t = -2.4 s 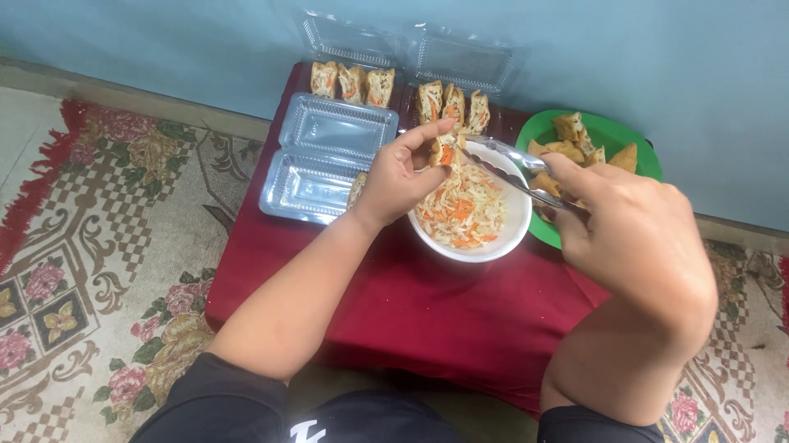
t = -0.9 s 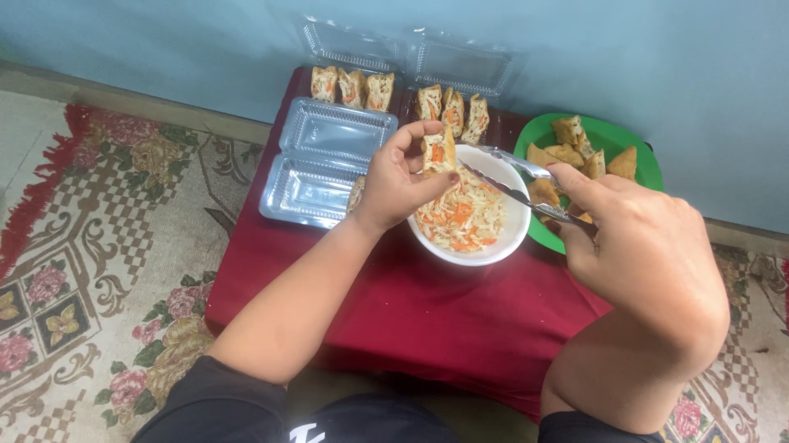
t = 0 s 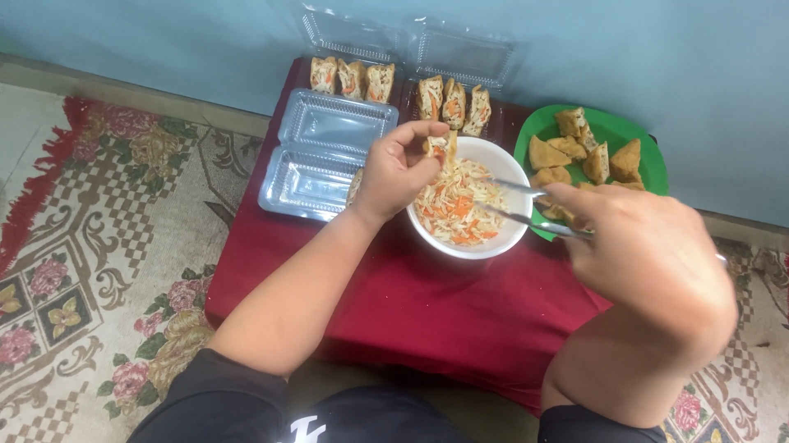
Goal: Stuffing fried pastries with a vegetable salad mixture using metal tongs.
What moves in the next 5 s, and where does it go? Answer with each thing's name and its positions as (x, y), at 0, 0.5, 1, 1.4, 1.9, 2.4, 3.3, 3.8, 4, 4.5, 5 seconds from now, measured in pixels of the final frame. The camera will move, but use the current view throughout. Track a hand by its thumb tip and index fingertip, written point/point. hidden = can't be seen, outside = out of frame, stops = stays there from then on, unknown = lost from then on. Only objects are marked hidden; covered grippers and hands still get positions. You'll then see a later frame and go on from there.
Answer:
stuffed fried pastry: (440, 149) (437, 136) (436, 135) (446, 147) (453, 159) (448, 159) (441, 153) stops
metal tongs: (557, 214) (529, 201) (529, 196) (556, 197) (550, 197) (541, 182) (549, 186) (544, 189) (544, 190) (541, 189) (548, 197)
left hand: (434, 164)/(444, 132) (432, 166)/(430, 105) (432, 166)/(430, 105) (432, 179)/(445, 118) (433, 188)/(459, 134) (437, 176)/(454, 137) (428, 159)/(444, 132) (429, 164)/(442, 135) (427, 166)/(441, 135) (431, 168)/(444, 127) (433, 175)/(446, 137)
right hand: (590, 242)/(561, 194) (553, 225)/(538, 190) (560, 221)/(532, 186) (589, 222)/(565, 178) (576, 220)/(552, 179) (586, 211)/(563, 161) (595, 227)/(575, 164) (588, 227)/(563, 165) (586, 230)/(560, 166) (589, 229)/(564, 167) (585, 236)/(570, 177)

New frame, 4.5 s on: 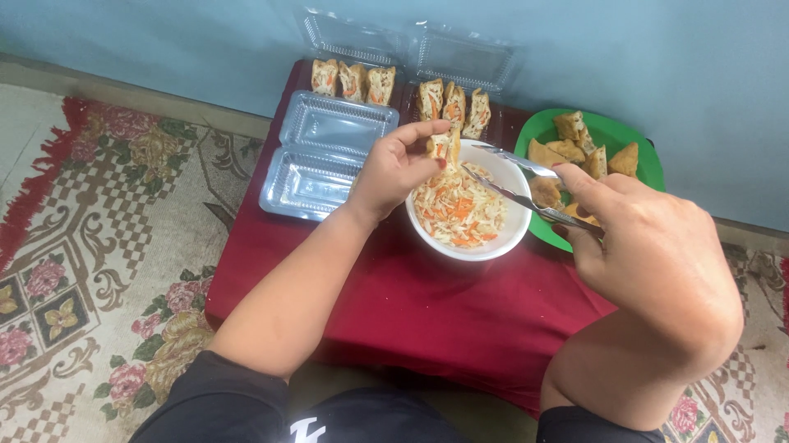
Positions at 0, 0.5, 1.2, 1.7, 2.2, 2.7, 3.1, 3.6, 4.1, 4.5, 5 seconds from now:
stuffed fried pastry: (444, 150) (444, 156) (456, 152) (454, 157) (456, 153) (465, 155) (454, 166) (448, 162) (454, 165) (453, 169) (449, 152)
metal tongs: (545, 190) (552, 198) (538, 221) (527, 221) (552, 216) (534, 218) (526, 218) (534, 219) (520, 222) (522, 211) (558, 199)
left hand: (435, 168)/(447, 128) (437, 175)/(450, 138) (444, 176)/(460, 128) (443, 165)/(461, 131) (449, 185)/(460, 131) (466, 192)/(469, 126) (457, 193)/(462, 129) (449, 185)/(449, 130) (456, 198)/(455, 134) (452, 198)/(455, 134) (444, 180)/(450, 149)
right hand: (592, 229)/(567, 168) (588, 237)/(573, 178) (564, 253)/(546, 209) (544, 246)/(528, 210) (565, 263)/(565, 206) (548, 261)/(544, 211) (547, 252)/(536, 205) (555, 255)/(540, 212) (534, 252)/(520, 217) (543, 254)/(533, 214) (569, 226)/(560, 177)

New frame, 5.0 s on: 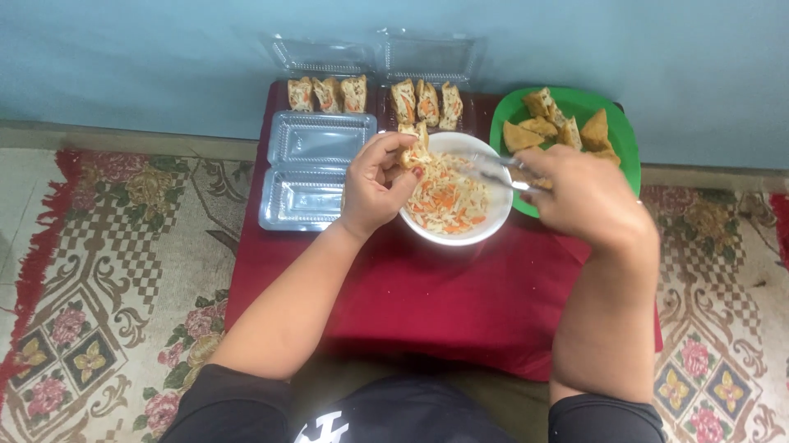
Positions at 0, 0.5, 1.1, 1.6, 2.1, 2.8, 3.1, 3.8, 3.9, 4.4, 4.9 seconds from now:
stuffed fried pastry: (414, 148) (418, 150) (419, 161) (419, 162) (417, 154) (406, 149) (408, 151) (410, 155) (407, 152) (405, 153) (407, 129)
metal tongs: (523, 176) (520, 200) (524, 183) (495, 182) (499, 175) (501, 165) (500, 165) (500, 159) (500, 157) (500, 159) (505, 178)
left hand: (414, 174)/(414, 145) (428, 177)/(417, 148) (424, 184)/(420, 149) (432, 184)/(424, 148) (416, 167)/(418, 149) (408, 162)/(393, 132) (410, 164)/(408, 150) (418, 165)/(415, 143) (417, 161)/(416, 140) (401, 150)/(411, 136) (415, 160)/(416, 120)
right hand: (536, 200)/(522, 155) (552, 223)/(520, 182) (553, 207)/(534, 170) (508, 208)/(497, 177) (514, 207)/(505, 165) (510, 193)/(506, 154) (509, 191)/(506, 152) (513, 191)/(509, 150) (513, 190)/(509, 148) (514, 191)/(508, 149) (520, 200)/(508, 169)

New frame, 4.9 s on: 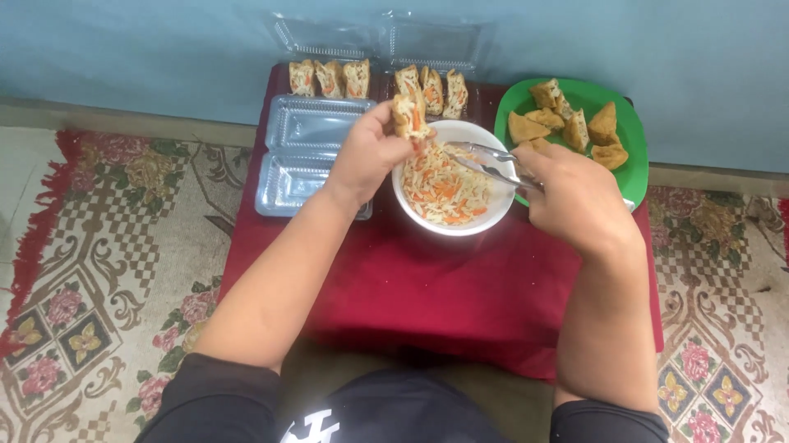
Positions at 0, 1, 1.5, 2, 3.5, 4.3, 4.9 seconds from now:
stuffed fried pastry: (411, 116) (397, 120) (402, 132) (399, 129) (412, 134) (416, 141) (413, 143)
metal tongs: (510, 169) (518, 175) (527, 181) (491, 171) (500, 155) (498, 162) (517, 172)
left hand: (417, 148)/(420, 106) (403, 152)/(394, 94) (412, 159)/(398, 107) (412, 155)/(390, 101) (426, 164)/(410, 110) (427, 169)/(423, 116) (410, 156)/(419, 125)
right hand: (525, 191)/(513, 159) (539, 199)/(517, 159) (548, 205)/(525, 166) (505, 192)/(494, 171) (515, 180)/(506, 147) (514, 189)/(502, 149) (551, 197)/(523, 164)

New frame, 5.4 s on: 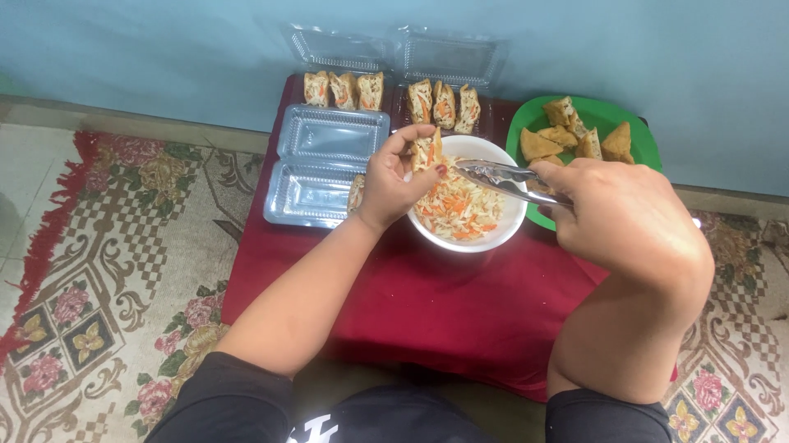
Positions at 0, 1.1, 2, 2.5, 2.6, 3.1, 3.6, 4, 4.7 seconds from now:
stuffed fried pastry: (427, 151) (428, 143) (426, 143) (425, 144) (425, 144) (425, 141) stops
metal tongs: (540, 186) (542, 185) (540, 185) (540, 187) (540, 187) (540, 186) (516, 185) (501, 179) (520, 164)
left hand: (437, 173)/(431, 131) (421, 160)/(424, 115) (422, 153)/(428, 120) (430, 168)/(427, 117) (430, 164)/(428, 118) (423, 158)/(428, 120) (417, 163)/(424, 115) (425, 165)/(412, 107) (430, 169)/(411, 106)
right hand: (578, 215)/(544, 172) (581, 218)/(549, 173) (584, 219)/(548, 173) (584, 222)/(549, 174) (582, 221)/(549, 171) (582, 223)/(549, 169) (534, 214)/(521, 173) (516, 200)/(500, 172) (547, 190)/(530, 152)

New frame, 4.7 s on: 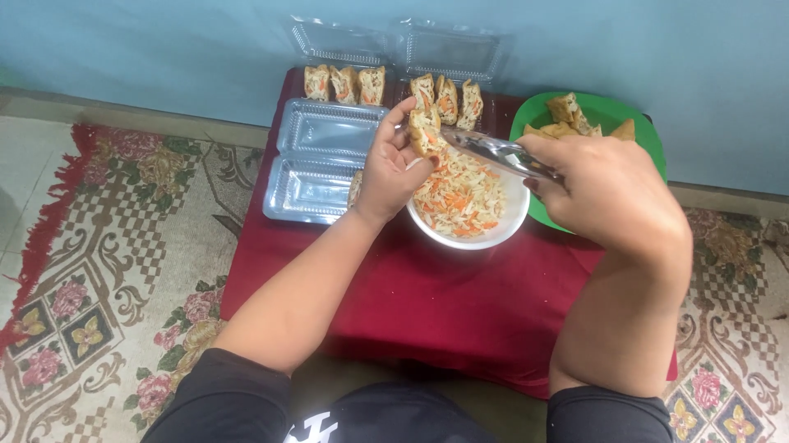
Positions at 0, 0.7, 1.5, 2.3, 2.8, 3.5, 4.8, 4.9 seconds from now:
metal tongs: (523, 160) (517, 156) (522, 160) (525, 162) (531, 159) (545, 229) (513, 204) (518, 203)
left hand: (431, 165)/(413, 102) (425, 162)/(414, 105) (423, 152)/(425, 119) (417, 157)/(420, 110) (420, 156)/(424, 115) (425, 141)/(418, 109) (430, 151)/(413, 98) (431, 151)/(413, 94)
right hand: (550, 187)/(532, 148) (547, 185)/(531, 153) (551, 186)/(539, 154) (561, 194)/(544, 157) (559, 187)/(546, 146) (560, 247)/(540, 209) (528, 229)/(533, 209) (534, 231)/(539, 212)

